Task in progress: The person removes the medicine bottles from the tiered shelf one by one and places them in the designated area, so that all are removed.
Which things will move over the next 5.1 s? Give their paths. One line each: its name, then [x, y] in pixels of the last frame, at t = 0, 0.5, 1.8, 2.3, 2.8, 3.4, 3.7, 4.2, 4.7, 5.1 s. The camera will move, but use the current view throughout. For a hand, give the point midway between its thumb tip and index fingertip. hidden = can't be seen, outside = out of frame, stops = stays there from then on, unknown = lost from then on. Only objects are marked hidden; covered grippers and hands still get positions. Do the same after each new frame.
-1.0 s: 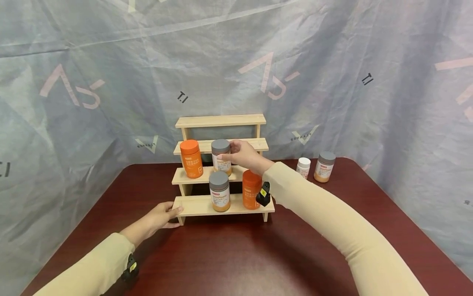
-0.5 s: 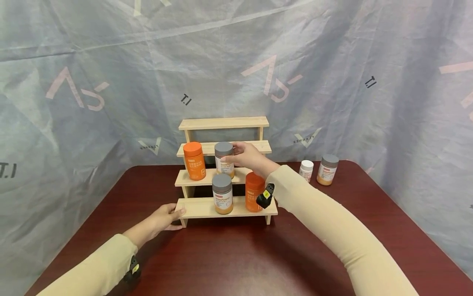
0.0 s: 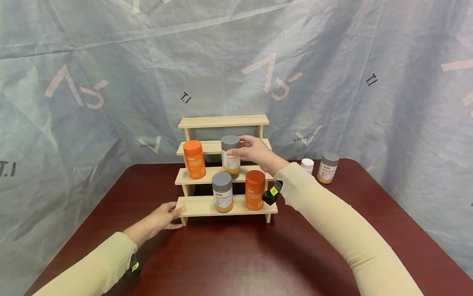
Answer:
gray-capped medicine bottle: [231, 155] [240, 153] [270, 153] [279, 154] [286, 154] [288, 161] [286, 163] stops
right hand: [234, 144] [245, 142] [276, 141] [285, 143] [293, 144] [294, 152] [292, 154] [290, 159] [290, 158] [293, 152]

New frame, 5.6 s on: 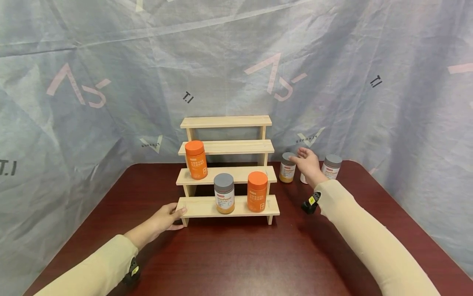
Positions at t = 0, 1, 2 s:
right hand: [299, 151] [277, 132] [250, 132]

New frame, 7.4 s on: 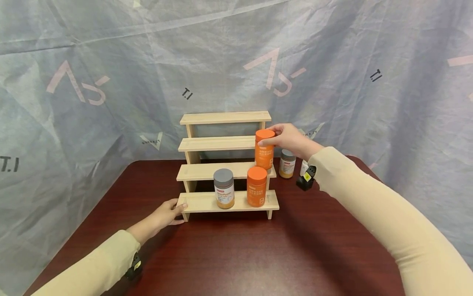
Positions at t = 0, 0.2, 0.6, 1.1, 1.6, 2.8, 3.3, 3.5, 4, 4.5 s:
orange medicine bottle: [265, 149] [269, 149] [283, 149] [296, 152] [310, 157] [329, 171] [335, 177] [337, 178] stops
right hand: [263, 138] [268, 137] [282, 137] [296, 140] [310, 147] [329, 161] [336, 166] [340, 168] [342, 169] [343, 165]

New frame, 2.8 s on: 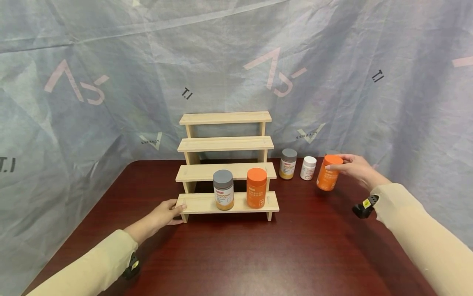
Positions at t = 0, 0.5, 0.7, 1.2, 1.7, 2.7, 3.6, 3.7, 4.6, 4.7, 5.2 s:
orange medicine bottle: [330, 173] [336, 179] [338, 180] stops
right hand: [330, 162] [337, 168] [341, 169] [343, 170] [344, 166] [345, 152] [325, 151] [323, 151] [302, 157] [300, 158] [283, 169]

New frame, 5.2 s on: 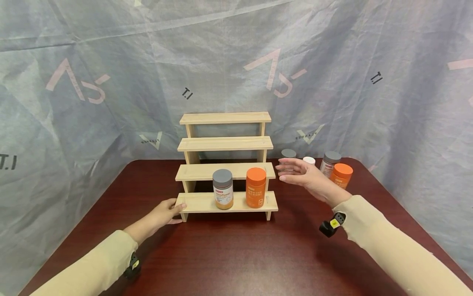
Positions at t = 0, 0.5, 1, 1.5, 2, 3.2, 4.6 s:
orange medicine bottle: [256, 187] [256, 187] [256, 187] [256, 187] [255, 188] [264, 190] [285, 189]
right hand: [282, 169] [278, 171] [269, 177] [258, 185] [255, 190] [264, 191] [287, 189]

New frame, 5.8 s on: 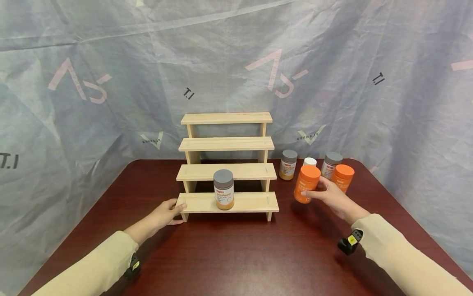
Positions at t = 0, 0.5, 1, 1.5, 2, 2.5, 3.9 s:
orange medicine bottle: [307, 184] [311, 184] [315, 183] stops
right hand: [307, 184] [310, 184] [315, 182] [318, 182] [319, 181] [320, 175] [320, 149]

